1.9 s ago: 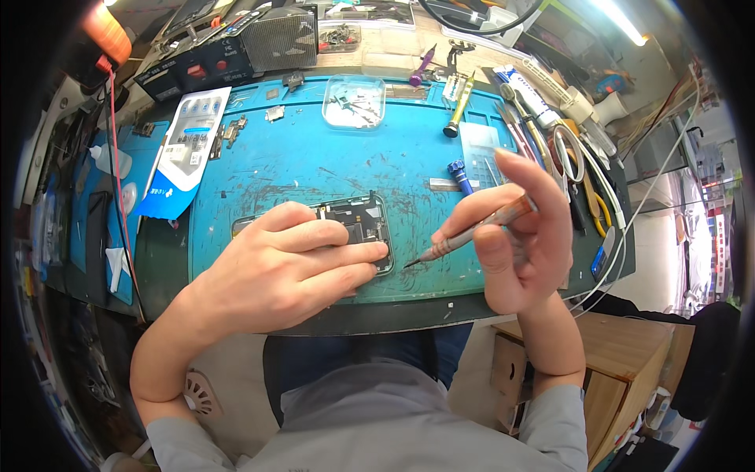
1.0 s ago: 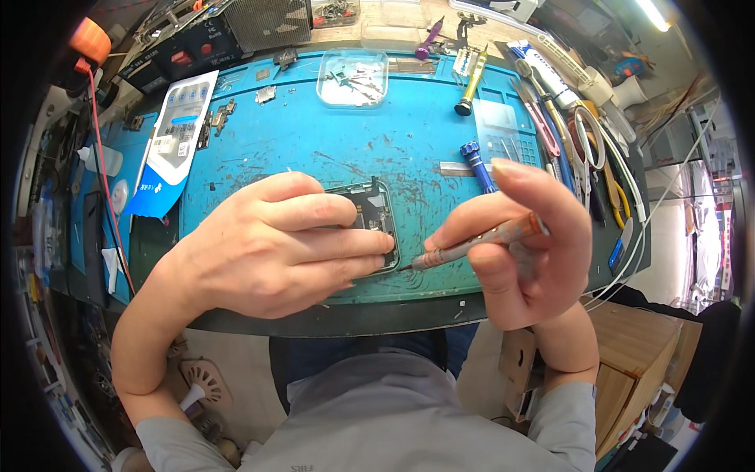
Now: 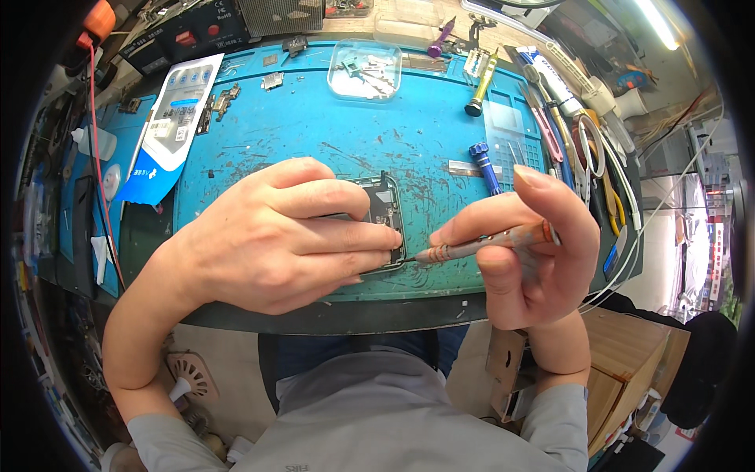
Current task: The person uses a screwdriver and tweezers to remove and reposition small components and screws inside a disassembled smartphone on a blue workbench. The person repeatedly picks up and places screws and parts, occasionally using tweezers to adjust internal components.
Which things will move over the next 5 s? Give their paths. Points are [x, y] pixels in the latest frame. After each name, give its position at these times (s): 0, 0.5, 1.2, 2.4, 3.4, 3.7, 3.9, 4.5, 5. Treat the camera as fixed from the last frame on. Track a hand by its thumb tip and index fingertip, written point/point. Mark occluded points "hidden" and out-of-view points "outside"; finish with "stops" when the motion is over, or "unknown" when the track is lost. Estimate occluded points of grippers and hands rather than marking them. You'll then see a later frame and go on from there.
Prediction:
silver precision screwdriver with orange rings: [484, 244] [515, 235] [493, 247] [485, 246] [452, 248] [451, 260] [449, 264] [449, 269] [456, 251]
left hand: [332, 271]/[375, 252] [325, 274]/[376, 252] [324, 274]/[390, 251] [346, 290]/[386, 253] [364, 313]/[376, 275] [353, 304]/[373, 278] [348, 308]/[370, 280] [346, 308]/[373, 280] [351, 304]/[374, 278]
right hand: [474, 274]/[516, 148] [543, 253]/[585, 124] [497, 277]/[549, 148] [481, 229]/[444, 163] [446, 272]/[416, 222] [443, 277]/[414, 228] [440, 278]/[413, 230] [439, 279]/[414, 234] [449, 272]/[417, 221]

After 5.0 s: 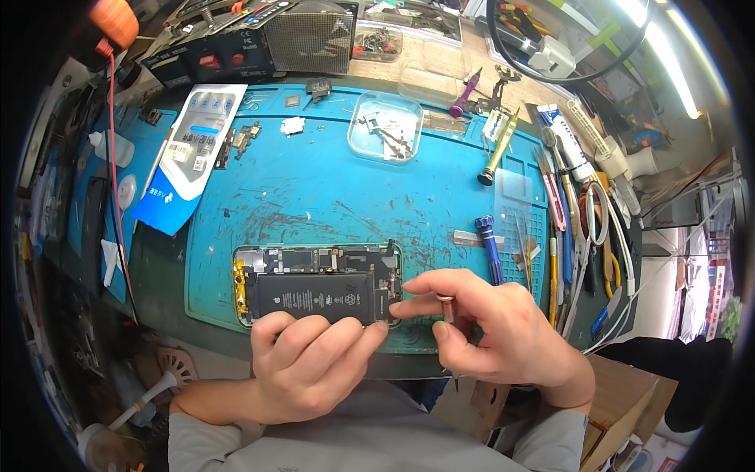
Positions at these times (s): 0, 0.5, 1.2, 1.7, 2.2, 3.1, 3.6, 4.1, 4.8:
silver precision screwdriver with orange rings: [449, 315] [481, 299] [449, 321] [449, 322] [447, 323] [454, 325] [458, 330] [444, 336] [459, 364]
left hand: [347, 345]/[371, 328] [350, 346]/[373, 326] [352, 343]/[373, 325] [356, 347]/[377, 328] [366, 345]/[374, 329] [355, 343]/[372, 328] [355, 342]/[375, 327] [353, 343]/[373, 328] [384, 357]/[377, 323]
right hand: [441, 331]/[416, 285] [473, 294]/[472, 215] [438, 324]/[412, 283] [437, 330]/[412, 287] [435, 331]/[413, 291] [438, 327]/[422, 276] [421, 347]/[429, 298] [415, 347]/[417, 306] [422, 396]/[457, 340]

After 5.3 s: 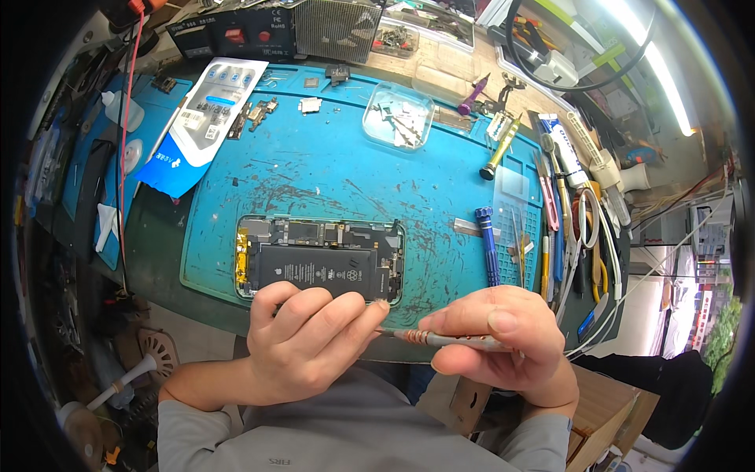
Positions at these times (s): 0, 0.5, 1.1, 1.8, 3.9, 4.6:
silver precision screwdriver with orange rings: [457, 341] [456, 340] [455, 340] [471, 344] [430, 314] hidden
right hand: [414, 368]/[460, 316] [412, 368]/[457, 317] [415, 369]/[459, 316] [439, 382]/[513, 319] [416, 332]/[419, 298] [401, 325]/[376, 279]

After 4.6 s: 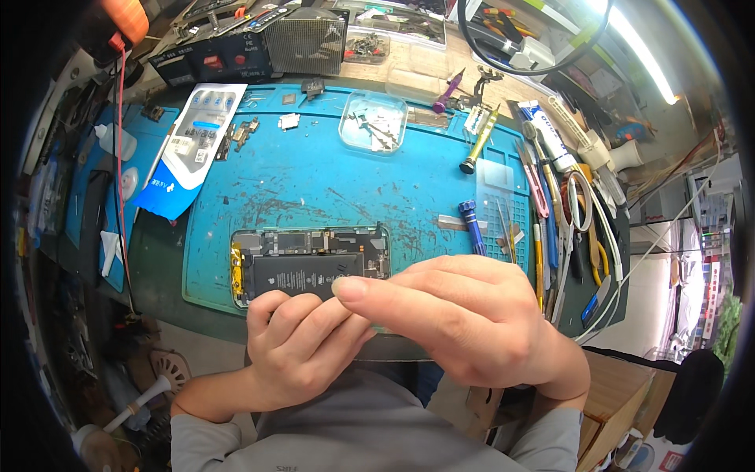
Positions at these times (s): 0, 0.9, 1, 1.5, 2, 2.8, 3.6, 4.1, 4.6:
left hand: [355, 326]/[363, 305] [353, 324]/[364, 306] [354, 326]/[366, 307] [348, 320]/[355, 302] [326, 320]/[341, 271] [328, 300]/[365, 259] [334, 304]/[368, 243] [346, 310]/[369, 261] [342, 305]/[349, 293]
right hand: [387, 324]/[352, 280] [390, 329]/[359, 279] [382, 327]/[356, 272] [397, 329]/[361, 284] [394, 332]/[347, 294] [387, 332]/[342, 304] [391, 322]/[345, 284] [376, 336]/[329, 307] [388, 315]/[341, 291]

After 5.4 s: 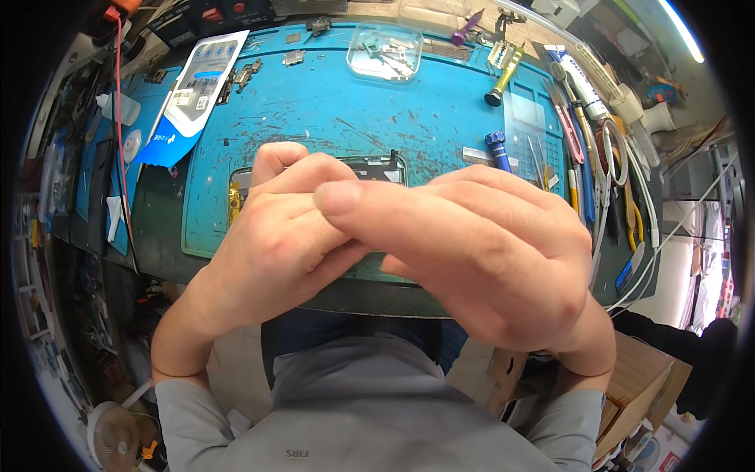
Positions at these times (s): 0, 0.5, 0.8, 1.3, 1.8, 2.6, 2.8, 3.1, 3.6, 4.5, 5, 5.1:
silver precision screwdriver with orange rings: hidden [390, 245] [414, 249] [429, 256] [406, 251] [401, 245] [434, 246] [422, 254] [408, 241] hidden hidden hidden
left hand: [365, 240]/[370, 227] [358, 243]/[376, 219] [370, 245]/[390, 221] [365, 245]/[401, 210] [369, 247]/[395, 215] [365, 254]/[391, 227] [354, 247]/[401, 219] [351, 258]/[403, 232] [343, 262]/[378, 223] [326, 268]/[349, 242] [307, 258]/[340, 240] [315, 254]/[346, 236]
right hand: [389, 262]/[356, 197] [389, 286]/[379, 209] [414, 277]/[405, 222] [430, 292]/[396, 247] [419, 287]/[375, 234] [401, 266]/[376, 199] [416, 255]/[390, 204] [411, 265]/[394, 231] [409, 261]/[411, 206] [420, 248]/[394, 182] [413, 246]/[384, 191] [406, 252]/[382, 205]

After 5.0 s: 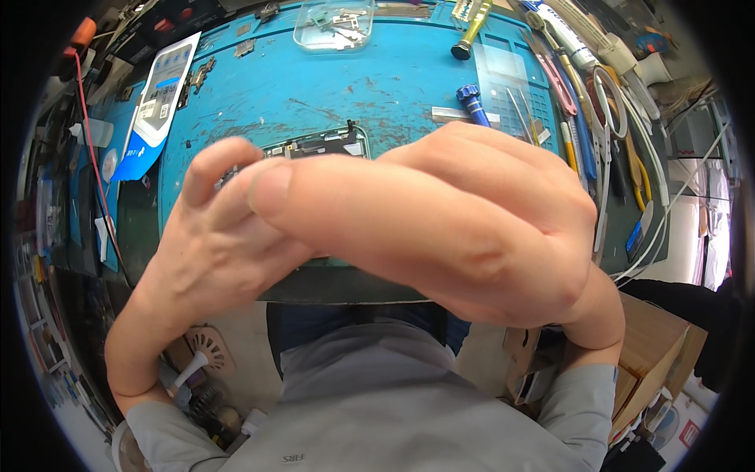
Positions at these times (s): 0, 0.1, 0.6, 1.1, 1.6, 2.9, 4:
silver precision screwdriver with orange rings: hidden hidden hidden [331, 223] hidden [357, 221] [447, 169]
left hand: [284, 250]/[315, 227] [291, 244]/[318, 221] [313, 236]/[335, 200] [310, 241]/[347, 197] [313, 239]/[352, 193] [328, 228]/[346, 211] [325, 249]/[366, 204]
right hand: [378, 224]/[310, 164] [371, 231]/[303, 180] [360, 240]/[288, 191] [352, 241]/[299, 181] [339, 252]/[286, 180] [344, 265]/[304, 176] [466, 179]/[395, 109]

